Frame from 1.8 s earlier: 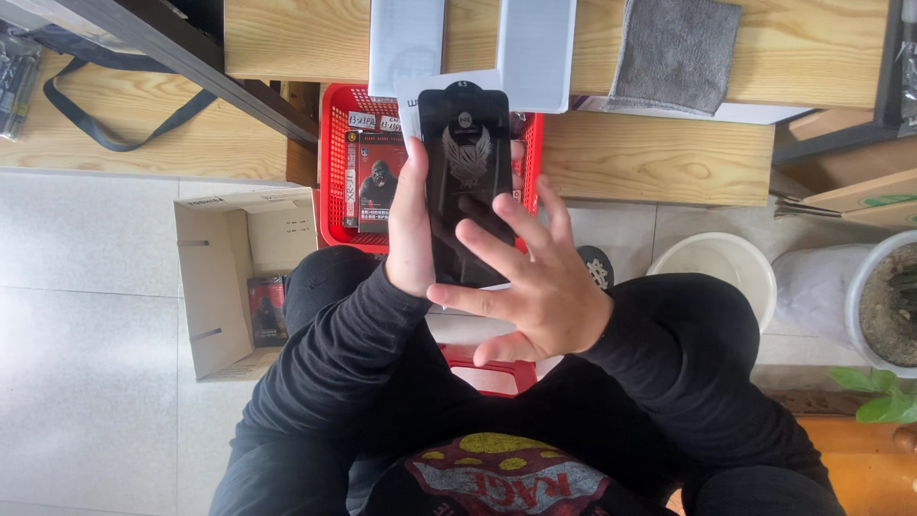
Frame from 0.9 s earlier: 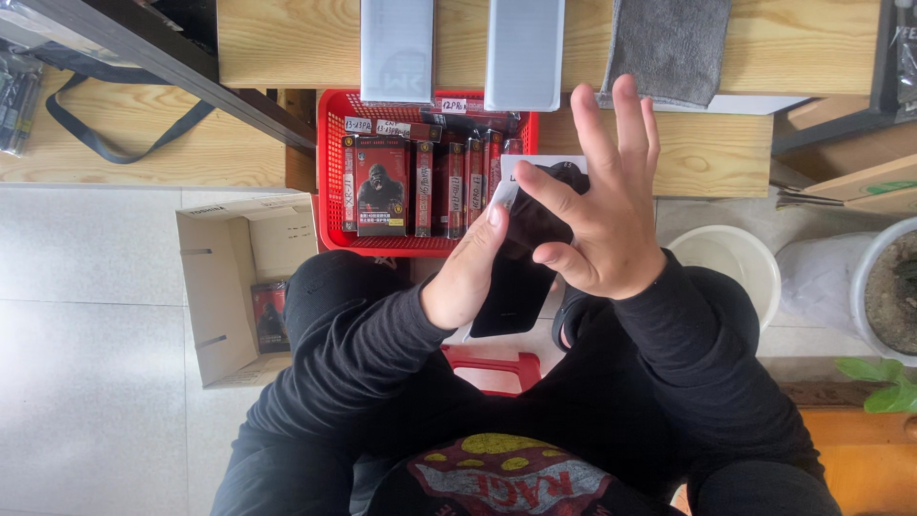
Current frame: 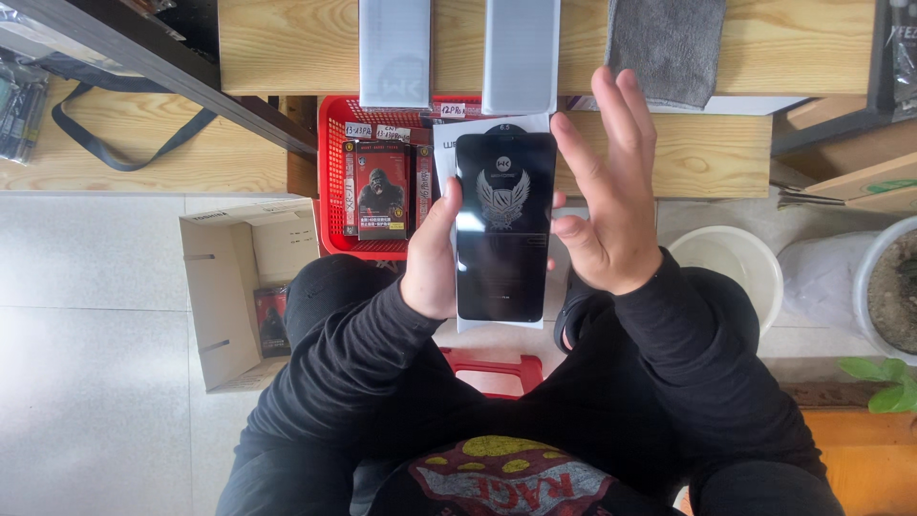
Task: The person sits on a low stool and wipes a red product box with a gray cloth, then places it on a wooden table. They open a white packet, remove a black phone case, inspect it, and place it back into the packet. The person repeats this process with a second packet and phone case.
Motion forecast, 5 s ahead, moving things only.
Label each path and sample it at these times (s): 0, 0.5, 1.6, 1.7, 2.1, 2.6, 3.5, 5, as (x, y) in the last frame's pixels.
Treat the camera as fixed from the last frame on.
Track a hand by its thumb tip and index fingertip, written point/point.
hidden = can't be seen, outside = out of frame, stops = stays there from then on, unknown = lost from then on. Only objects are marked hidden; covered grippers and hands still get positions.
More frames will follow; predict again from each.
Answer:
black screen protector with winged logo: (504, 225) (488, 219) (403, 162) (417, 168) (427, 181) (422, 181) (425, 179) (525, 240)
white paper sleeve with logo: (447, 179) (440, 162) (391, 207) (390, 207) (397, 221) (406, 248) (399, 229) (507, 204)
left hand: (453, 180)/(538, 179) (442, 163)/(512, 169) (323, 130)/(402, 84) (344, 137)/(418, 89) (349, 143)/(425, 104) (341, 140)/(433, 109) (345, 141)/(435, 111) (555, 275)/(517, 143)
right hand: (570, 230)/(557, 122) (560, 260)/(531, 156) (516, 337)/(467, 254) (505, 352)/(455, 276) (508, 344)/(457, 276) (517, 334)/(470, 267) (526, 333)/(478, 258) (579, 241)/(537, 161)

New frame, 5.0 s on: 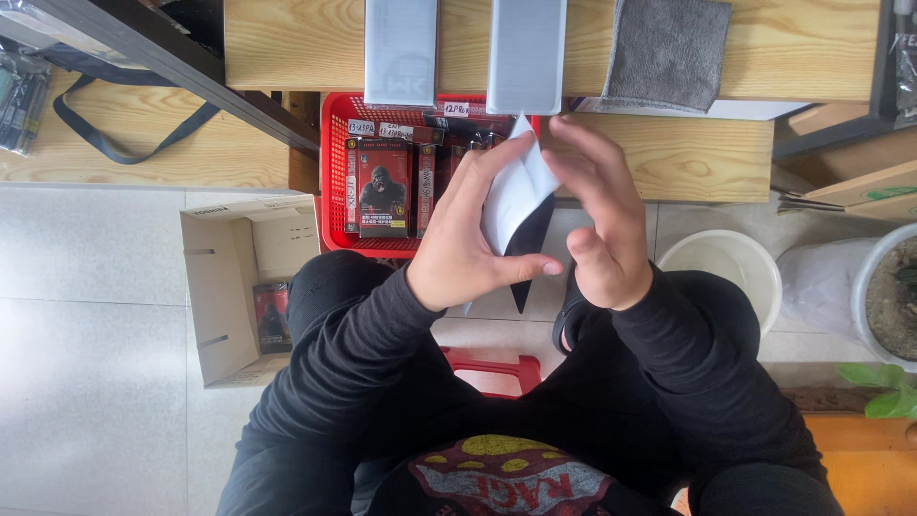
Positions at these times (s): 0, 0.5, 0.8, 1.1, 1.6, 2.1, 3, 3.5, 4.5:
black screen protector with winged logo: (530, 236) (550, 211) (584, 193) (602, 189) stops
white paper sleeve with logo: (513, 201) (491, 182) (472, 189) (481, 189) (489, 195) (479, 191) (484, 190) (494, 191) (505, 203)
left hand: (559, 273)/(524, 140) (523, 220)/(486, 120) (475, 196)/(510, 133) (473, 199)/(486, 157) (484, 195)/(489, 132) (469, 163)/(485, 162) (472, 176)/(489, 167) (485, 187)/(493, 145) (495, 176)/(510, 157)
right hand: (585, 238)/(545, 158) (593, 186)/(555, 117) (658, 138)/(540, 129) (679, 145)/(548, 145) (668, 153)/(582, 108) (672, 142)/(555, 132) (675, 134)/(553, 131) (679, 147)/(551, 138) (667, 164)/(546, 153)

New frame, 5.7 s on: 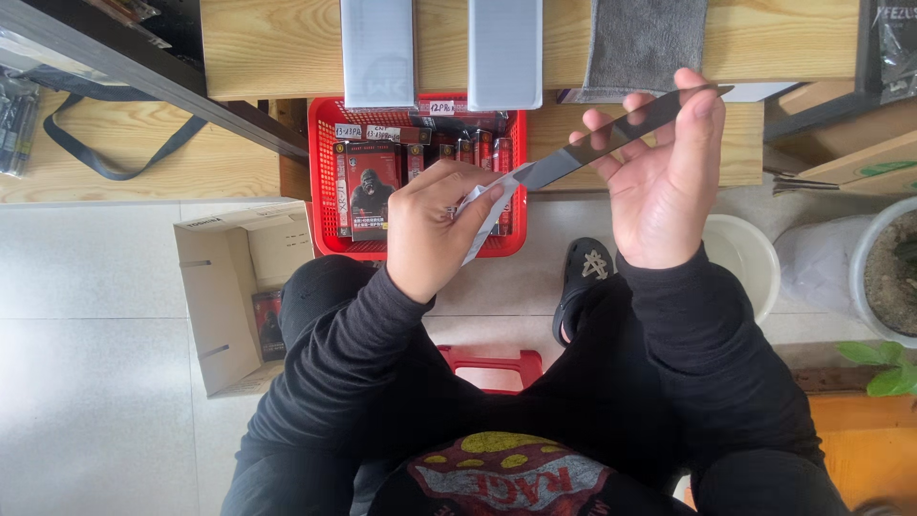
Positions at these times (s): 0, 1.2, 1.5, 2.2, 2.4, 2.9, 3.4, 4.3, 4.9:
black screen protector with winged logo: (616, 135) (549, 177) (520, 179) hidden hidden hidden hidden hidden hidden
white paper sleeve with logo: (484, 212) (507, 258) (504, 254) (490, 251) (491, 249) (500, 227) (498, 237) (453, 187) (512, 217)
left hand: (494, 186)/(502, 183) (525, 211)/(495, 239) (511, 198)/(514, 212) (494, 175)/(504, 186) (488, 174)/(499, 182) (520, 207)/(516, 194) (523, 206)/(516, 191) (423, 143)/(430, 162) (511, 202)/(481, 217)
right hand: (709, 100)/(680, 80) (583, 144)/(600, 89) (526, 191)/(518, 146) (506, 217)/(501, 178) (505, 215)/(499, 176) (523, 193)/(523, 159) (519, 200)/(515, 180) (449, 274)/(443, 277) (565, 136)/(544, 165)

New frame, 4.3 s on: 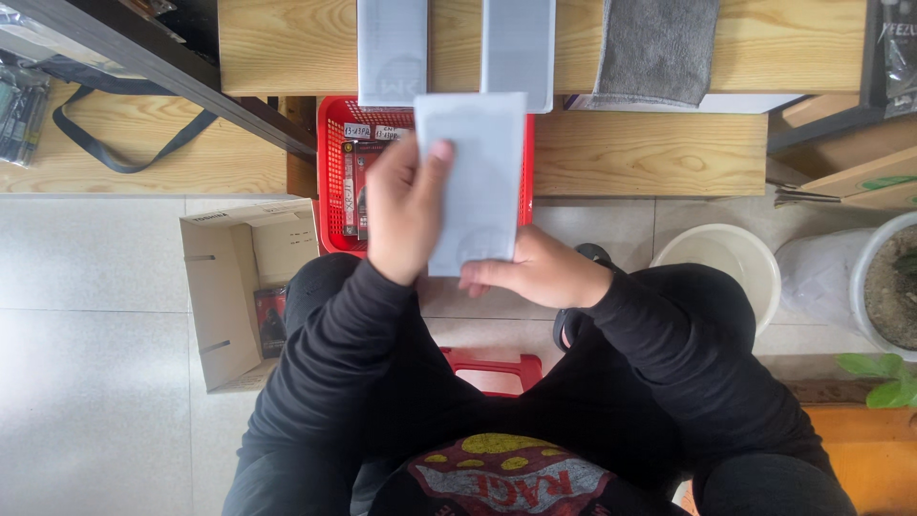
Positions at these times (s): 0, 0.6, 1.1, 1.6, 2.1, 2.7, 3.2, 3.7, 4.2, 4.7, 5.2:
white paper sleeve with logo: (473, 183) (529, 214) (487, 227) (461, 145) (392, 36) stops
plain white paper sleeve: (517, 47) (517, 47) (517, 47) (517, 47) (517, 47) (522, 37) (535, 43) (494, 92) (487, 167) (499, 178) (497, 175)
left hand: (440, 142)/(445, 161) (524, 202)/(493, 217) (476, 153)/(480, 178) (406, 101)/(415, 75) (390, 53)/outside (397, 43)/(369, 21) (418, 50)/(377, 11) (432, 66)/(470, 43) (429, 111)/(509, 67) (476, 129)/(525, 127) (487, 122)/(523, 123)
right hand: (460, 272)/(453, 275) (578, 139)/(556, 167) (521, 167)/(519, 187) (469, 199)/(467, 227) (520, 113)/(522, 143) (521, 82)/(560, 93) (550, 87)/(557, 95) (532, 149)/(533, 151) (475, 228)/(478, 242) (477, 230)/(482, 237) (475, 230)/(471, 231)

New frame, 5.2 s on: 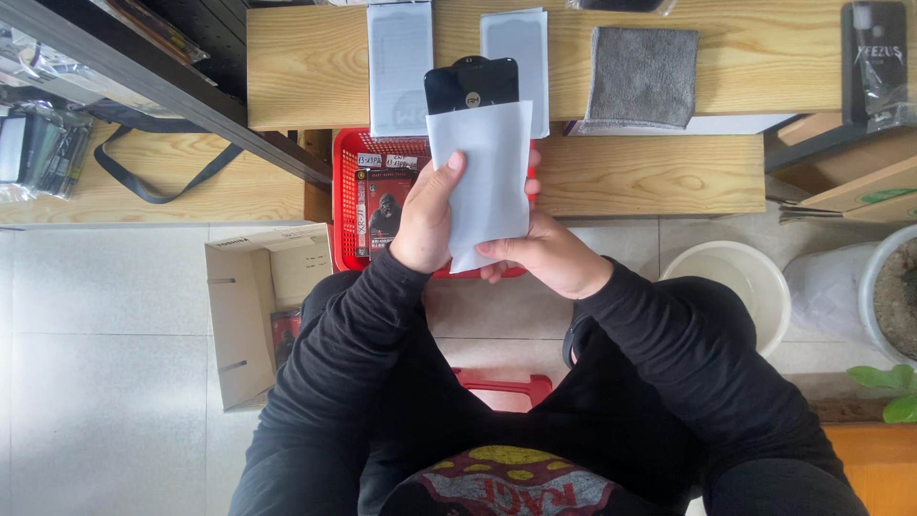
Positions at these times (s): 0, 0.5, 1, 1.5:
plain white paper sleeve: (484, 186) (519, 225) (563, 292) (543, 293)
black screen protector with winged logo: (473, 92) (531, 127) (649, 154) (570, 206)
left hand: (478, 143)/(513, 144) (504, 187)/(529, 189) (556, 261)/(602, 268) (523, 205)/(608, 224)
right hand: (475, 242)/(471, 244) (579, 156)/(533, 130) (773, 65)/(689, 50) (644, 97)/(576, 120)

